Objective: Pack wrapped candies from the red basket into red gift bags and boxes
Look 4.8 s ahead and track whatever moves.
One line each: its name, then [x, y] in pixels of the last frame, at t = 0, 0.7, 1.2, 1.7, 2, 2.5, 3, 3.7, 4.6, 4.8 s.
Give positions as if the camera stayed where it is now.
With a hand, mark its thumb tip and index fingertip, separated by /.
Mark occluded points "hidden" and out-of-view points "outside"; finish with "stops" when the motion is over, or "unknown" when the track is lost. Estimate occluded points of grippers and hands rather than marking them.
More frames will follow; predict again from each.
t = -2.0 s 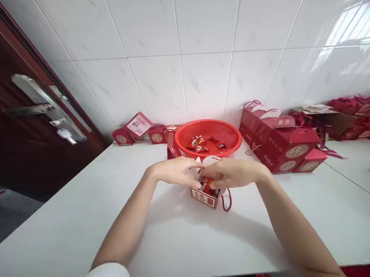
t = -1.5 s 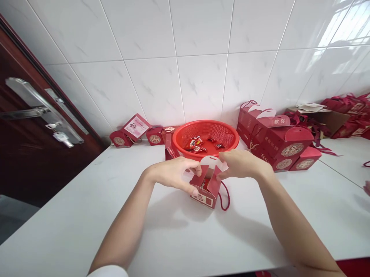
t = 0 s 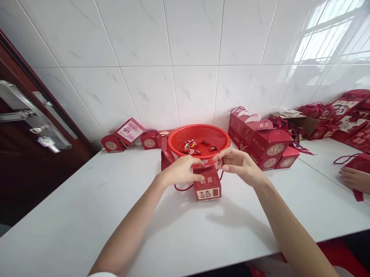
red gift box with rope handles and cream label: [206, 183] [234, 187] [274, 175] [273, 173] [272, 172] [280, 173] stops
left hand: [207, 178]/[205, 169] [219, 190]/[227, 162] [215, 186]/[224, 174] [212, 189]/[221, 179] [211, 189]/[221, 180] [208, 188]/[218, 181] [207, 191]/[216, 184] [177, 155]/[185, 149] [171, 150]/[165, 138] [166, 150]/[164, 142]
right hand: [222, 167]/[219, 160] [249, 163]/[247, 169] [279, 159]/[280, 162] [281, 158]/[279, 162] [275, 158]/[276, 160] [261, 148]/[287, 134] [264, 148]/[289, 135] [270, 170]/[306, 160] [241, 167]/[243, 157] [222, 167]/[220, 157]

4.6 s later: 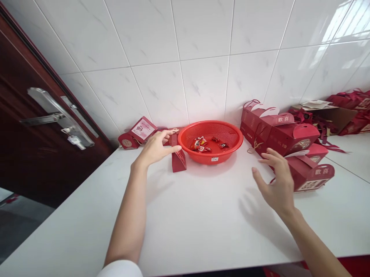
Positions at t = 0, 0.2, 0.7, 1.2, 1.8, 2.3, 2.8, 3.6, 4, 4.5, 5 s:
red floral gift bag with gold characters: [178, 156] [177, 156] [191, 186] [218, 172] [214, 171] stops
bunch of red wrapped candies: hidden hidden hidden hidden hidden hidden hidden [222, 133] [225, 124] stops
left hand: [181, 147]/[175, 136] [176, 147]/[174, 139] [184, 146]/[184, 149] [211, 158]/[213, 159] [204, 145]/[205, 145] [200, 160]/[207, 150] [204, 141]/[210, 137] [207, 134]/[209, 129] [208, 133]/[209, 128] [210, 129]/[208, 124] [217, 121]/[217, 120]
right hand: [256, 166]/[258, 155] [234, 166]/[232, 155] [220, 171]/[218, 163] [233, 156]/[237, 171] [233, 133]/[233, 137] [220, 151]/[213, 143] unknown

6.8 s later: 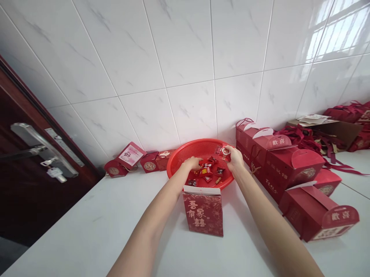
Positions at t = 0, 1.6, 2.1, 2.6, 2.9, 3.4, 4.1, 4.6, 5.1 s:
bunch of red wrapped candies: [223, 152] [207, 157] [205, 156] [202, 159] stops
right hand: [222, 147]/[226, 147] [205, 151]/[209, 153] [205, 150]/[206, 151] [201, 156]/[202, 155] [201, 154]/[207, 157] [195, 162]/[200, 157] [191, 166]/[199, 159] [198, 161]/[203, 154] [197, 159]/[204, 158]

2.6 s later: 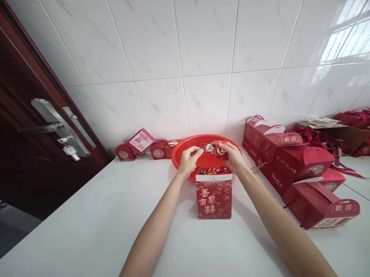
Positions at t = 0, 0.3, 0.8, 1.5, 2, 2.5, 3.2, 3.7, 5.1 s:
right hand: [217, 144]/[215, 145] [217, 143]/[220, 147] [211, 149]/[214, 146] [212, 151]/[216, 146] [219, 146]/[221, 142] [218, 144]/[222, 145] [217, 147]/[219, 146] [215, 151]/[218, 148] [212, 150]/[214, 143]

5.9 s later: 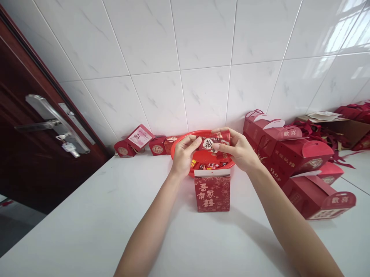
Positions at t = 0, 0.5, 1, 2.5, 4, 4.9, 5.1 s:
red floral gift bag with gold characters: [212, 192] [212, 192] [214, 192] [214, 197] [217, 199] [232, 179] [230, 177]
bunch of red wrapped candies: [214, 142] [216, 144] [227, 153] [212, 172] hidden hidden hidden
left hand: [202, 138]/[199, 145] [204, 139]/[201, 136] [211, 174]/[216, 175] [210, 191]/[213, 177] [208, 185]/[218, 184] [213, 155]/[218, 148] [209, 152]/[216, 152]
right hand: [212, 146]/[213, 135] [215, 146]/[217, 134] [229, 155]/[222, 144] [216, 176]/[212, 177] [230, 176]/[225, 169] [242, 150]/[244, 156] [236, 148]/[238, 154]

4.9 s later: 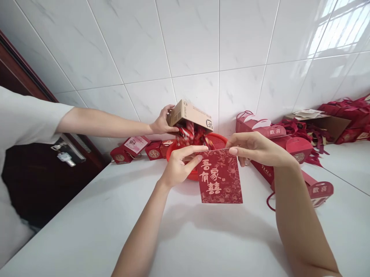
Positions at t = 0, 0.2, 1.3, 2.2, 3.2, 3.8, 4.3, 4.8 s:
red floral gift bag with gold characters: [220, 177] [218, 176] [362, 142] [316, 164] stops
small red gift box with rounded flaps: [153, 151] [153, 151] [153, 151] [153, 151] [153, 151] [156, 151] [151, 165] [203, 226]
left hand: [203, 156]/[208, 150] [199, 153]/[206, 153] [199, 156]/[197, 153] [199, 162]/[201, 161] [157, 142]/[160, 138] [159, 145]/[155, 147] [145, 160]/[140, 163] [192, 193]/[199, 201]
right hand: [227, 151]/[230, 156] [221, 149]/[225, 154] outside [345, 145]/[343, 142] unknown

